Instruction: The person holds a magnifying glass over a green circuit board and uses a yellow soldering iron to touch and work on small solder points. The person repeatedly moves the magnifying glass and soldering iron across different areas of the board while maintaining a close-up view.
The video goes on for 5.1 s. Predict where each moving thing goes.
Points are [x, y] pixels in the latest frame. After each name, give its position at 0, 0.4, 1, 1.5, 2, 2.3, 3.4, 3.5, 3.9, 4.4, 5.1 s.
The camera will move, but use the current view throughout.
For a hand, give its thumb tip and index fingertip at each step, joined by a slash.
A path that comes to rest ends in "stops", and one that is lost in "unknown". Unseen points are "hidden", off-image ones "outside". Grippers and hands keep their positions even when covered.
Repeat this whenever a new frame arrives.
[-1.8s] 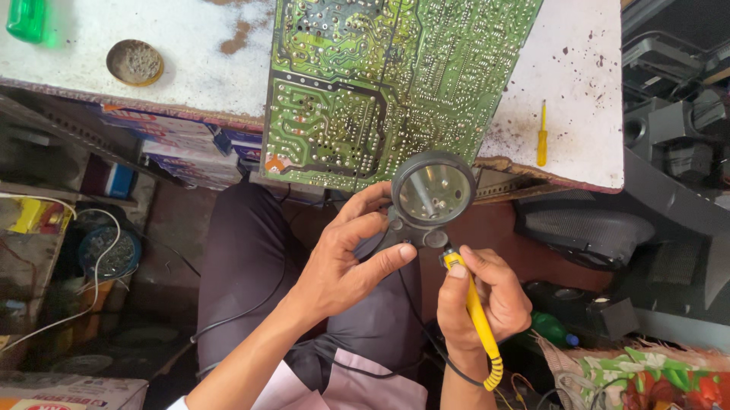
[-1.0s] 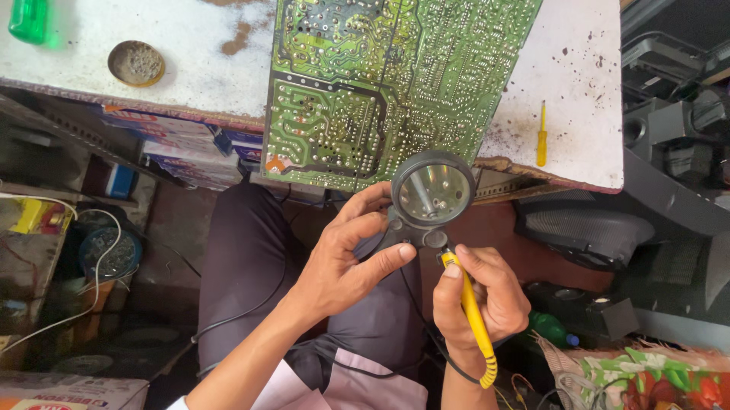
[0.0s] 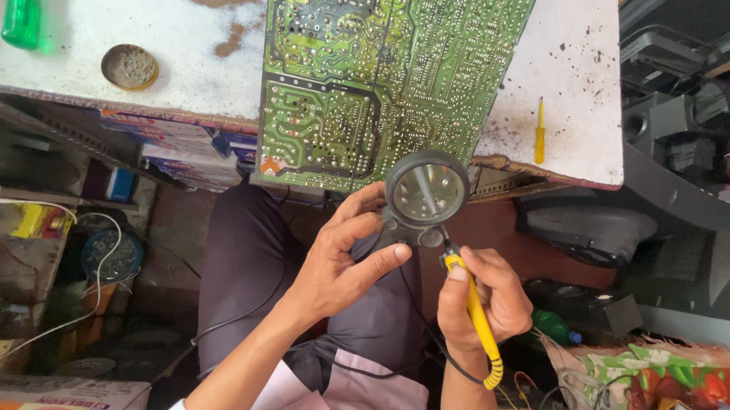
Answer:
black magnifying glass: [427, 192] [427, 197] [429, 201] [428, 201] [432, 201] [433, 200] [440, 200] stops
left hand: [406, 257]/[406, 225] [407, 260]/[404, 231] [408, 263]/[395, 249] [408, 262]/[396, 246] [411, 262]/[393, 250] [412, 261]/[396, 249] [419, 263]/[405, 244] stops
right hand: [463, 264]/[469, 251] [467, 270]/[471, 262] [466, 275]/[471, 265] [464, 269]/[466, 260] [471, 273]/[477, 264] [471, 269]/[475, 260] [475, 268]/[479, 259] stops

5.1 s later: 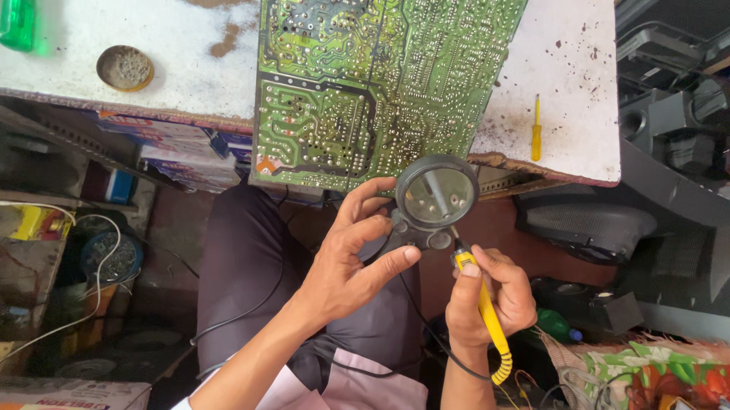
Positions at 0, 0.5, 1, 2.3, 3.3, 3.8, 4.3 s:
yellow soldering iron: [476, 282] [477, 282] [475, 288] [468, 298] stops
left hand: [415, 260]/[399, 243] [415, 260]/[401, 240] [416, 261]/[398, 246] [406, 266]/[387, 253] stops
right hand: [471, 262]/[476, 253] [475, 262]/[480, 253] [471, 268]/[477, 260] [466, 278]/[470, 269] stops

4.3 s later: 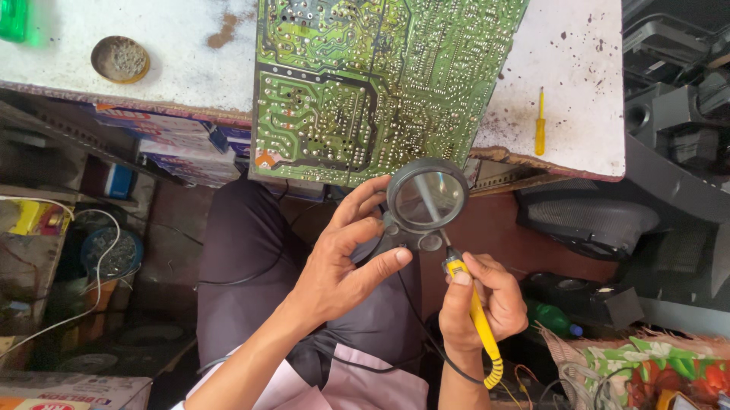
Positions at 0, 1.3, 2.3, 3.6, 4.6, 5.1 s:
black magnifying glass: hidden [426, 198] [423, 200] [421, 201] [421, 196] [414, 188]

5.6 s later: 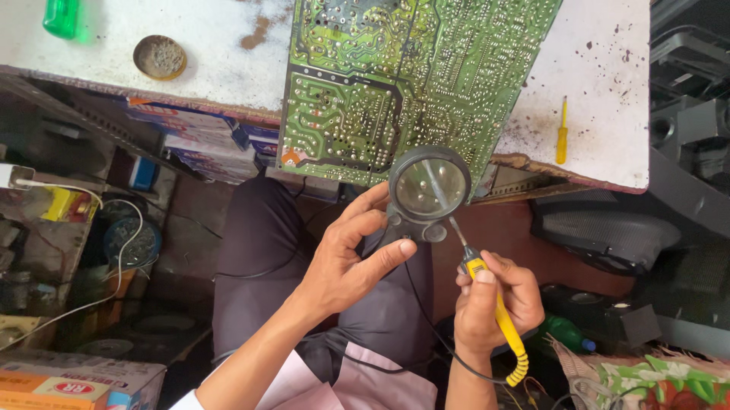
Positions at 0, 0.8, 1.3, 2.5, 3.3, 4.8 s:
yellow soldering iron: [487, 286] [523, 265] [572, 220] [505, 237] [442, 235] [454, 246]
small yellow screwdriver: [562, 133] [562, 133] [562, 133] [469, 205] [416, 199] [419, 204]
right hand: [487, 271]/[487, 260] [538, 251]/[515, 240] [594, 223]/[589, 194] [472, 222]/[510, 211] [408, 219]/[439, 210] [432, 238]/[453, 229]

